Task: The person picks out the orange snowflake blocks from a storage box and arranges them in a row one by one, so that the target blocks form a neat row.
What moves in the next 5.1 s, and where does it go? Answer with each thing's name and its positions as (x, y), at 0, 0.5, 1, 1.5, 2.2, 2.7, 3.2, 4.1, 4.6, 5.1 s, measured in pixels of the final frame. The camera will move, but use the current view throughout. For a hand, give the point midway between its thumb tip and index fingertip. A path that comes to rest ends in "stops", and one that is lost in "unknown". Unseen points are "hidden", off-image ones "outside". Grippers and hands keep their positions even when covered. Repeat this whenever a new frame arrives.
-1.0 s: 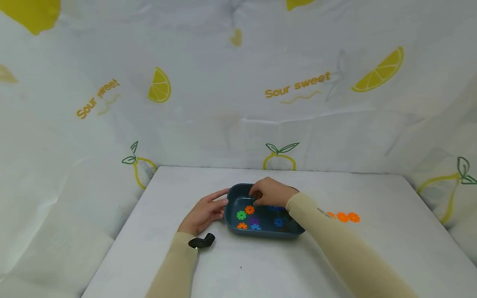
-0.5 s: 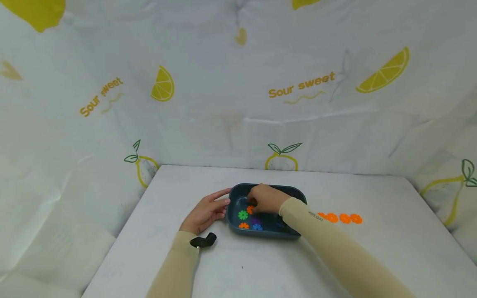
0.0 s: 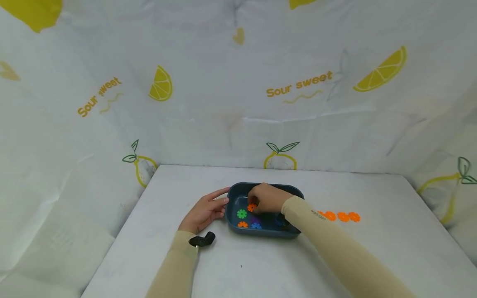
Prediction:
orange snowflake block: (251, 208) (279, 195) (322, 193) (356, 203) (366, 212) stops
right hand: (255, 211) (285, 198) (328, 195) (361, 206) (371, 215) (371, 216) (371, 217) (300, 188) (260, 208) (247, 224)

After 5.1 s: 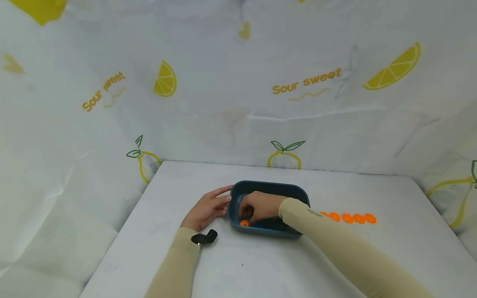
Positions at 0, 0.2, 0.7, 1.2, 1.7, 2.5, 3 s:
orange snowflake block: (244, 223) (244, 223) (244, 222) (245, 212) (264, 197) (338, 202) (379, 215)
right hand: (249, 223) (248, 224) (248, 226) (251, 213) (272, 200) (346, 205) (386, 218)

